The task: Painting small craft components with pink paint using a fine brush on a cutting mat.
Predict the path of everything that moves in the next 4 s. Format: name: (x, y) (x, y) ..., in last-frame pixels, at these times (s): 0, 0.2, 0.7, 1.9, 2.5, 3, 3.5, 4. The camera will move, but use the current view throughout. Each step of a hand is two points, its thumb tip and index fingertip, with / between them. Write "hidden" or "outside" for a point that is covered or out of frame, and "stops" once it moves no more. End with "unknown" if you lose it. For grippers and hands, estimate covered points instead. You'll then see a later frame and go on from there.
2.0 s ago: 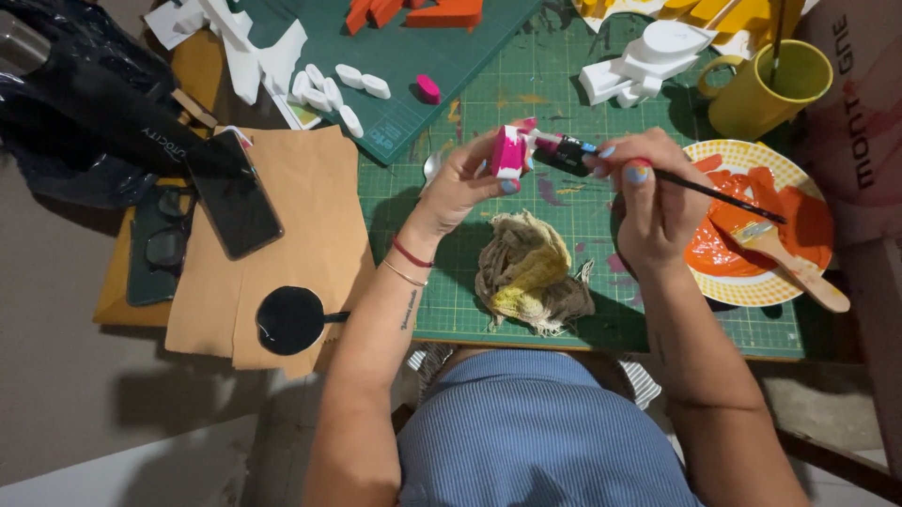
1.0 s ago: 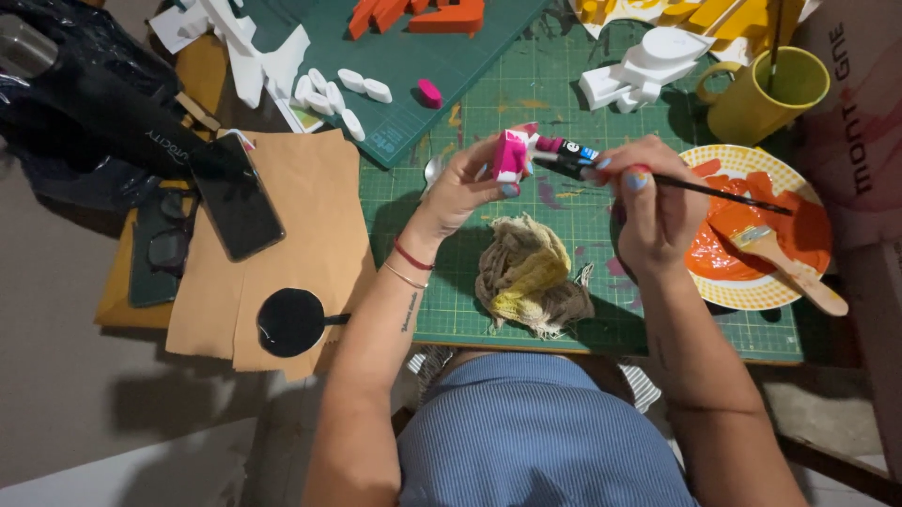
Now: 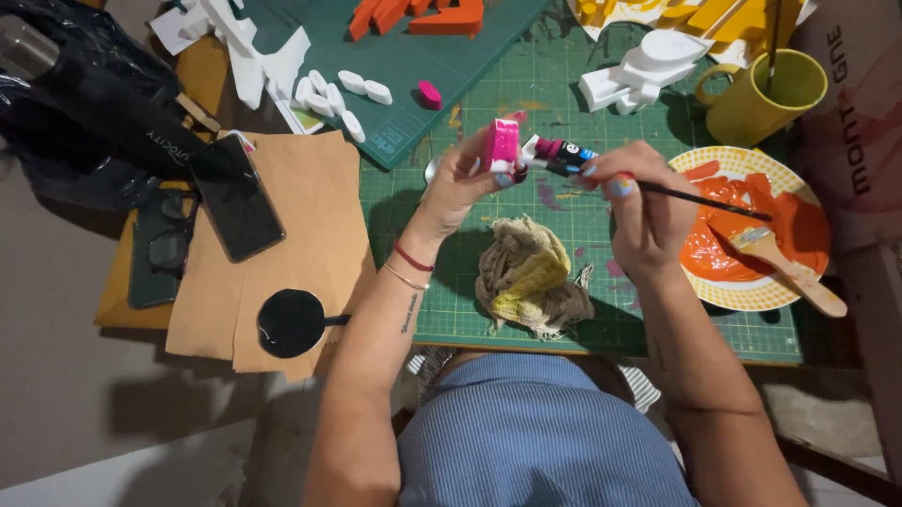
small white craft piece partly painted pink: (503, 146) (498, 139) (495, 133) (502, 141) (497, 139) (504, 143) (485, 119) (494, 134)
fine black-handled paintbrush: (643, 184) (635, 179) (627, 183) (632, 182) (638, 180) (642, 177) (622, 139) (561, 156)
left hand: (529, 182)/(517, 121) (525, 177)/(509, 117) (518, 167)/(507, 125) (522, 172)/(518, 134) (518, 169)/(510, 122) (521, 174)/(513, 127) (498, 138)/(498, 122) (502, 153)/(491, 138)
right hand: (618, 172)/(588, 177) (617, 166)/(589, 167) (602, 171)/(577, 170) (614, 173)/(582, 170) (621, 170)/(589, 172) (622, 167)/(594, 171) (607, 133)/(596, 130) (546, 155)/(544, 154)

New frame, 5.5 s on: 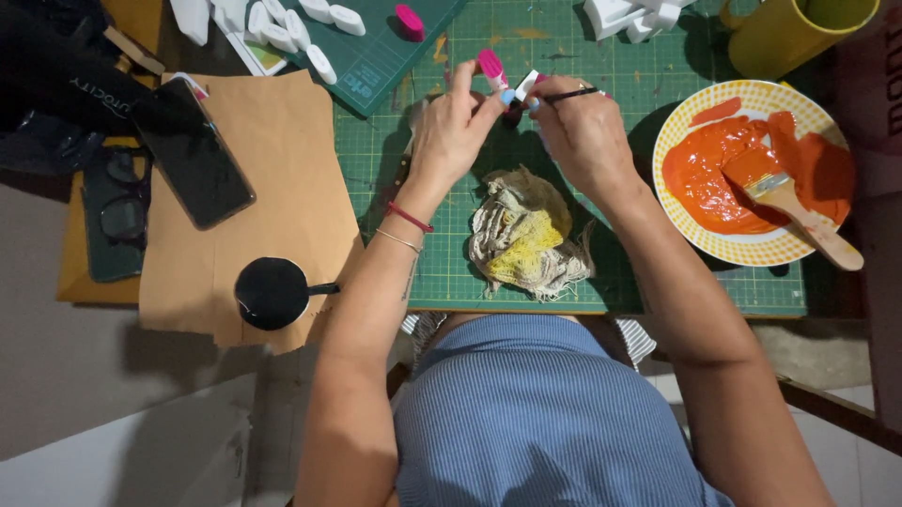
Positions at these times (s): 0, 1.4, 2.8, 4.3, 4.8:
fine black-handled paintbrush: (555, 99) (559, 93) (656, 97) (645, 111) (659, 106)
left hand: (501, 97)/(483, 77) (504, 96)/(486, 75) (518, 103)/(508, 74) (514, 97)/(503, 86) (502, 84)/(514, 72)
right hand: (537, 103)/(531, 94) (544, 92)/(544, 81) (638, 84)/(607, 89) (628, 102)/(593, 106) (639, 93)/(605, 98)

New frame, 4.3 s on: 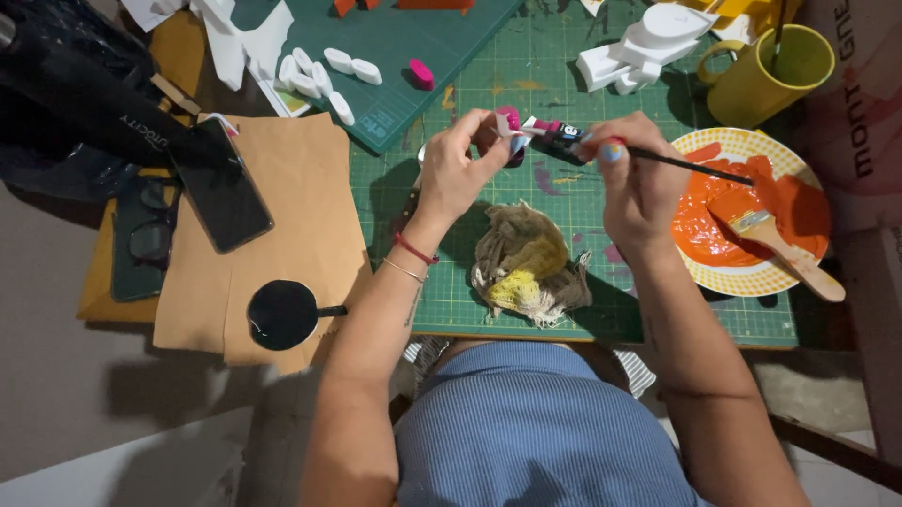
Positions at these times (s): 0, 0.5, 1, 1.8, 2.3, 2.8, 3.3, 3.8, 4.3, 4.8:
fine black-handled paintbrush: (629, 151) (640, 146) (644, 145) (656, 141) (673, 129) (667, 128) (667, 128) (676, 135) (666, 155) (656, 172)
left hand: (516, 138)/(506, 129) (505, 127)/(515, 118) (478, 112)/(501, 106) (481, 116)/(493, 112) (490, 130)/(507, 122) (490, 136)/(505, 121) (490, 136)/(505, 121) (500, 141)/(517, 129) (486, 129)/(507, 112) (487, 131)/(509, 112)
right hand: (613, 142)/(584, 146) (622, 135)/(594, 140) (626, 136)/(597, 141) (647, 132)/(614, 137) (687, 124)/(651, 127) (683, 121)/(648, 127) (683, 118)/(651, 127) (679, 127)/(646, 128) (661, 155)/(636, 139) (638, 166)/(606, 153)

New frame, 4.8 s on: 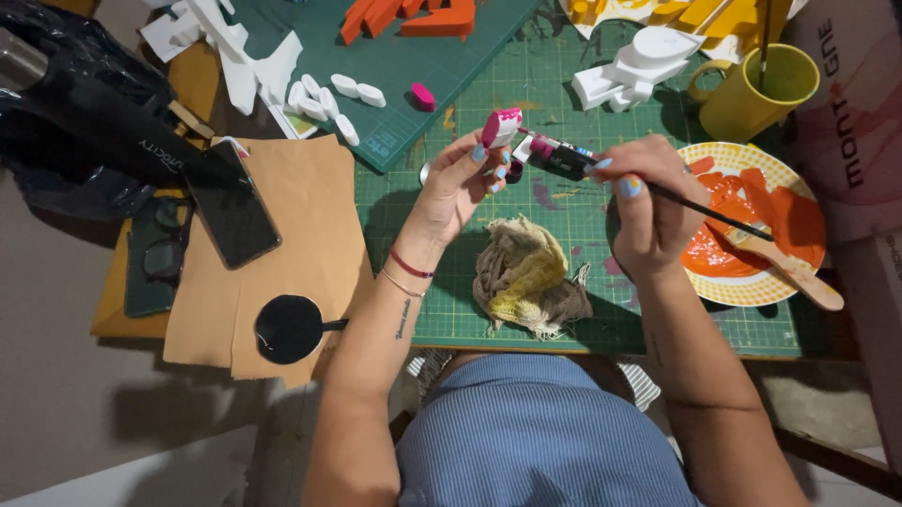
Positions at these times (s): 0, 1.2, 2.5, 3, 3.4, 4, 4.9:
fine black-handled paintbrush: (643, 183) (643, 181) (603, 195) (612, 203) (605, 201) (601, 206) (571, 145)
left hand: (484, 148)/(506, 130) (483, 150)/(504, 133) (478, 144)/(496, 131) (480, 146)/(499, 132) (483, 149)/(501, 132) (483, 149)/(501, 133) (476, 141)/(476, 132)
right hand: (625, 178)/(596, 166) (634, 176)/(602, 166) (586, 192)/(570, 180) (601, 209)/(570, 187) (594, 205)/(566, 178) (587, 207)/(560, 184) (556, 145)/(548, 146)

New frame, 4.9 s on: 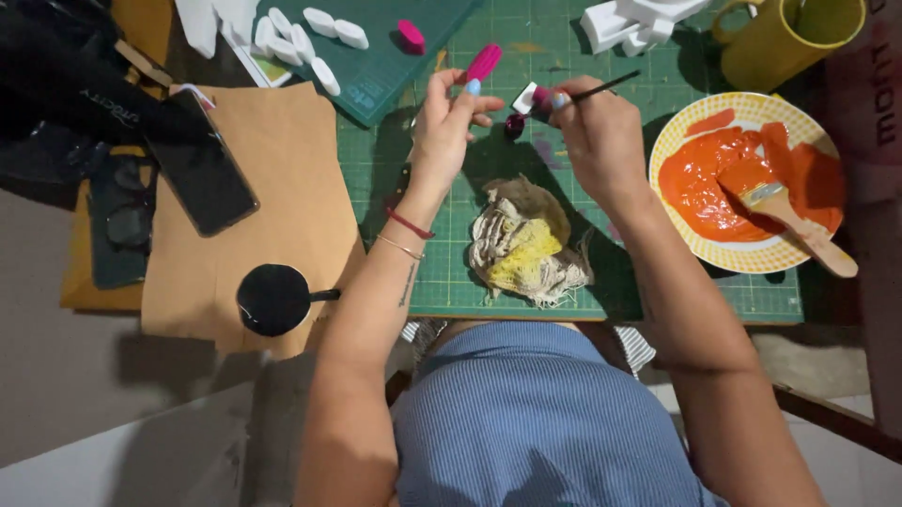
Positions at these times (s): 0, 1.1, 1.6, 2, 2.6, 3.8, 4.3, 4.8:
small white craft piece partly painted pink: (482, 65) (500, 81) (489, 58) (490, 54) (497, 56) (491, 56) stops
fine black-handled paintbrush: (579, 96) (562, 99) (632, 78) (618, 133) (593, 141) (604, 137) stops
left hand: (471, 90)/(472, 78) (491, 103)/(485, 88) (475, 85)/(480, 75) (473, 80)/(491, 79) (480, 84)/(503, 79) (473, 80)/(500, 73) stops
right hand: (564, 95)/(553, 96) (545, 101)/(538, 105) (645, 71)/(613, 76) (601, 131)/(583, 111) (579, 131)/(557, 113) (591, 131)/(569, 115) (589, 129)/(569, 112) (592, 139)/(565, 123)

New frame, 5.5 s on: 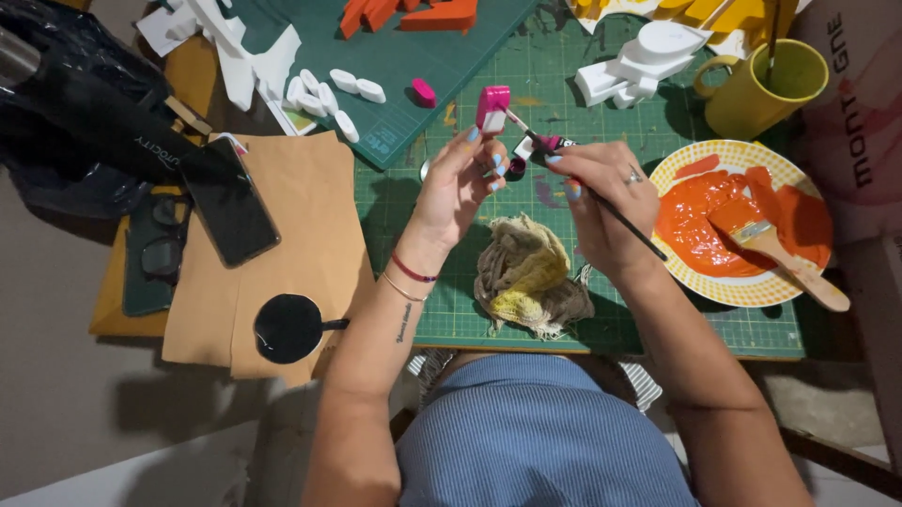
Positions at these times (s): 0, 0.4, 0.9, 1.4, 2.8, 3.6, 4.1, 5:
small white craft piece partly painted pink: (493, 108) (493, 108) (493, 108) (494, 108) (494, 109) (480, 104) (496, 124) (500, 127)
fine black-handled paintbrush: (581, 180) (580, 187) (585, 190) (575, 194) (590, 179) (607, 147) (560, 145) (568, 140)
left hand: (477, 132)/(503, 122) (476, 132)/(503, 121) (473, 132)/(500, 123) (480, 132)/(503, 120) (479, 134)/(506, 127) (474, 128)/(486, 128) (486, 142)/(483, 135) (495, 147)/(489, 137)
right hand: (575, 181)/(552, 162) (571, 183)/(547, 168) (574, 187)/(551, 168) (561, 189)/(541, 176) (583, 176)/(560, 161) (582, 143)/(570, 148) (542, 146)/(537, 146) (549, 143)/(543, 148)

